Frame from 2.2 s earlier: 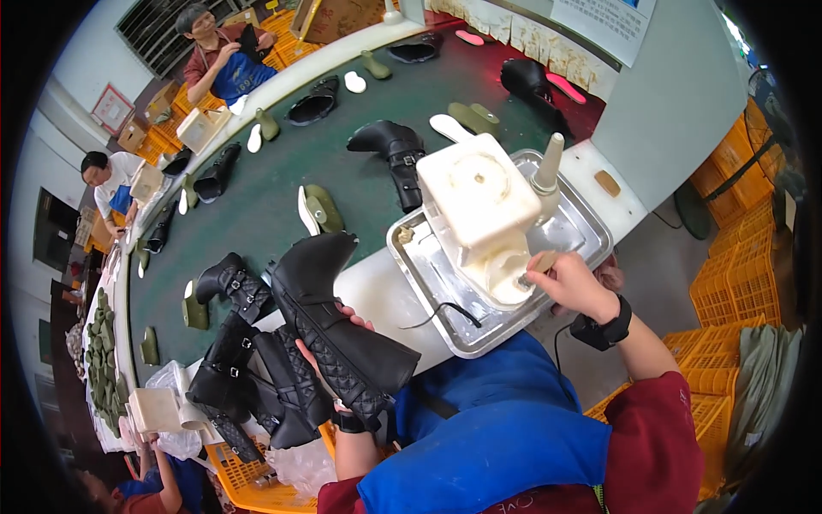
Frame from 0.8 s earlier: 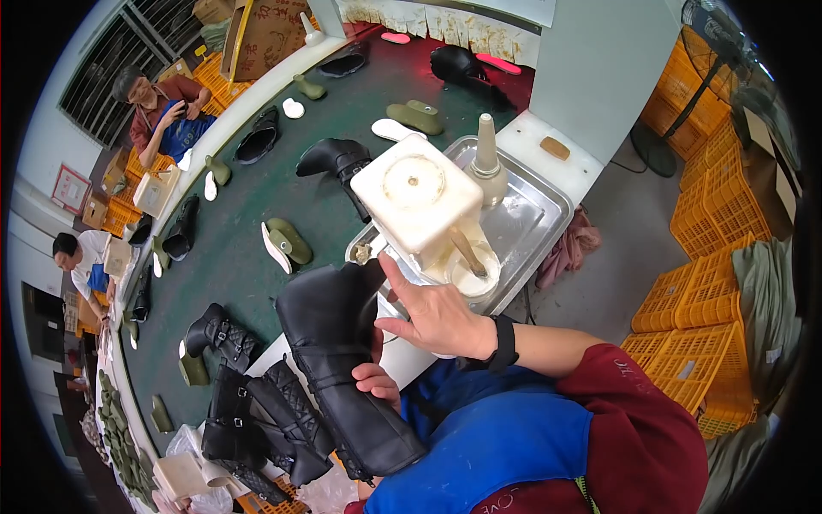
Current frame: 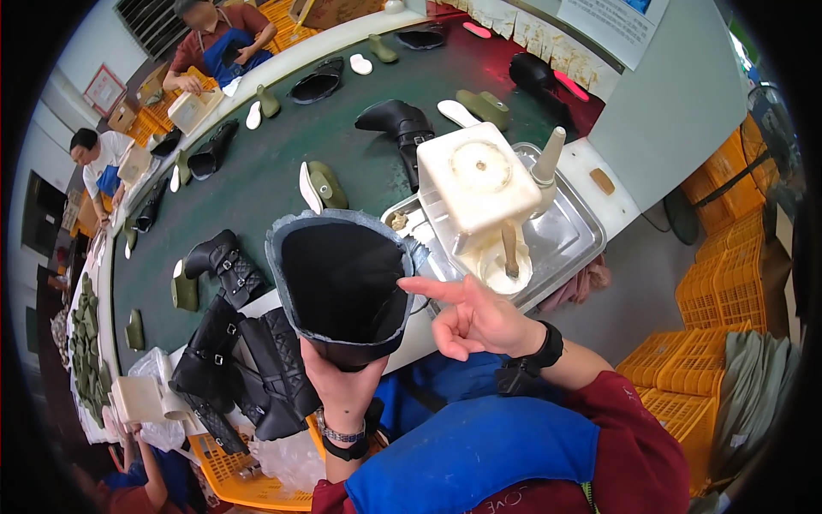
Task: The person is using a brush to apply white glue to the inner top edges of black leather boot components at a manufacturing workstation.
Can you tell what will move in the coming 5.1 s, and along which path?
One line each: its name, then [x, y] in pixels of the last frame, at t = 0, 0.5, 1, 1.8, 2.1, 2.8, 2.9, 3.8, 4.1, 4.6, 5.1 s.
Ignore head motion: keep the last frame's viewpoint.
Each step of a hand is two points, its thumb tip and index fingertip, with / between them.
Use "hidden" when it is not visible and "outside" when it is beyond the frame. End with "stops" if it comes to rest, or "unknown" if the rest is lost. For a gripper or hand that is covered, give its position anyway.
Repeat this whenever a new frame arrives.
black buckled leather boot upper: [342, 293] [323, 290] [341, 312] [349, 311] [348, 311] [353, 304] [364, 304] [149, 311] [131, 320] [161, 313] [161, 313]
left hand: [386, 346]/[305, 317] [370, 335]/[297, 329] [347, 325]/[302, 306] [319, 315]/[332, 300] [322, 314]/[328, 300] [353, 324]/[314, 302] [369, 336]/[325, 303] [142, 363]/[144, 358] [134, 343]/[130, 338] [159, 339]/[155, 340] [163, 364]/[148, 350]
right hand: [467, 268]/[400, 285] [428, 329]/[403, 287] [436, 317]/[442, 324] [419, 315]/[435, 332] [425, 330]/[436, 329] [415, 377]/[399, 315] [416, 369]/[397, 318] [492, 350]/[471, 329] [492, 358]/[478, 342] [463, 365]/[453, 352] [467, 375]/[455, 365]

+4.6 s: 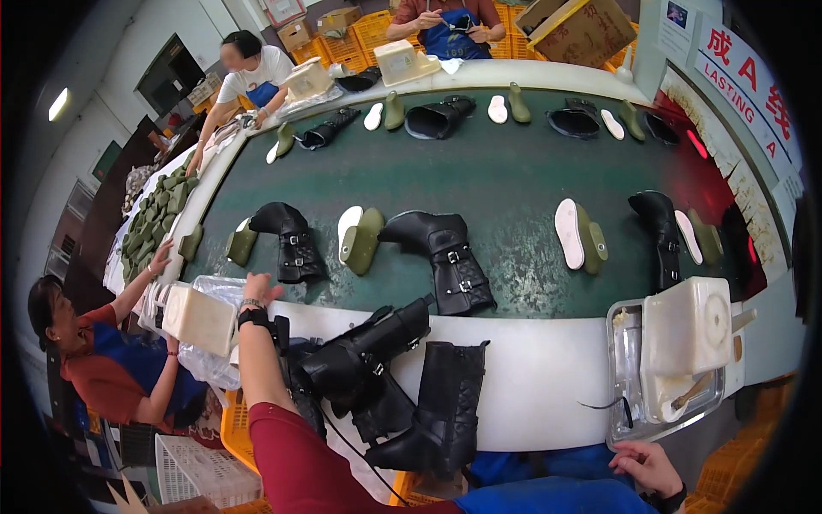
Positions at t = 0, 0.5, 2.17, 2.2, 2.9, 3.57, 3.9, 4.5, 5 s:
black buckled leather boot upper: [363, 350] [363, 350] [547, 345] [555, 347] [535, 375] [412, 362] [412, 346] [416, 347] [442, 332]
left hand: [266, 274]/[259, 270] [290, 330]/[273, 300] [605, 461]/[617, 443] [604, 482]/[615, 456] [611, 478]/[610, 407] [530, 484]/[462, 449] [542, 497]/[466, 427] [550, 509]/[486, 459] outside/[504, 450]
right hand: [622, 463]/[616, 449] [622, 472]/[615, 461] [642, 467]/[644, 459] [650, 465]/[651, 458] [648, 488]/[650, 479] unknown

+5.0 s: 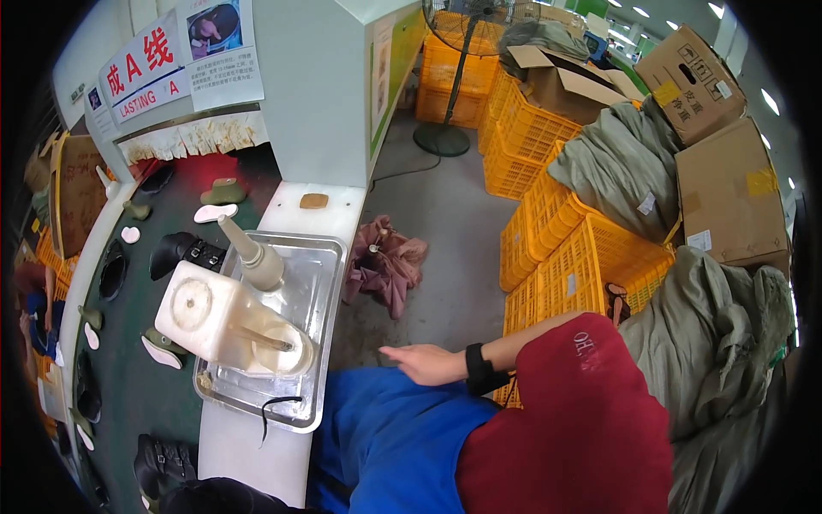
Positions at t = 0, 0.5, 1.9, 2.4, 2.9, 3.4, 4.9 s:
black buckled leather boot upper: [225, 499] [247, 472] [229, 481] [267, 460] [290, 440] [281, 447] [280, 451]
wooden-handled glue brush: [262, 338] [262, 338] [257, 337] [287, 308] [242, 317] [243, 344] [232, 343]
left hand: outside [309, 499]/[218, 512] outside/[238, 498] [297, 509]/[259, 479] [308, 495]/[275, 450] [299, 488]/[267, 455] [298, 480]/[261, 469]
right hand: [400, 372]/[386, 351] [283, 428]/[292, 426] [268, 345]/[265, 329] [288, 311]/[292, 308] [254, 316]/[245, 313] [257, 362]/[246, 356] [230, 348]/[239, 348]

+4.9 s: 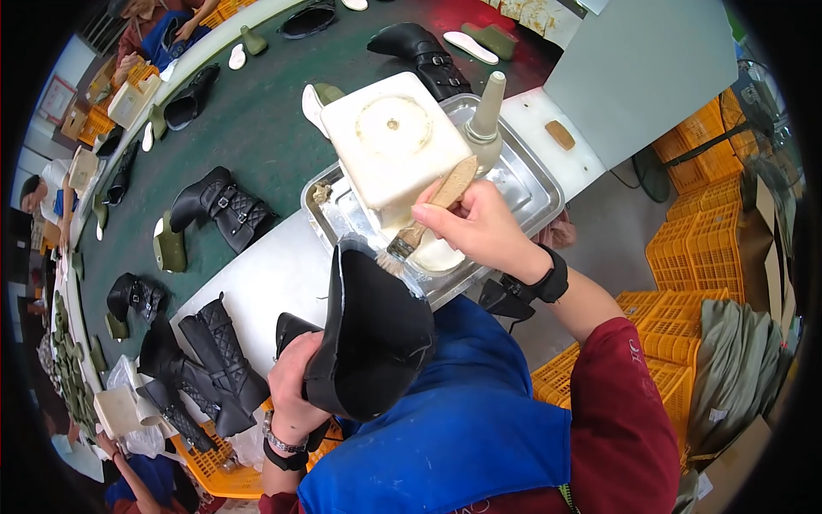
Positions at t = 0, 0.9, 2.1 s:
black buckled leather boot upper: [360, 337] [310, 304] [248, 301]
wooden-handled glue brush: [430, 213] [420, 251] [423, 232]
left hand: [348, 373]/[324, 339] [324, 341]/[286, 320] [275, 317]/[282, 285]
right hand: [418, 212]/[421, 216] [412, 246]/[410, 247] [424, 224]/[413, 216]

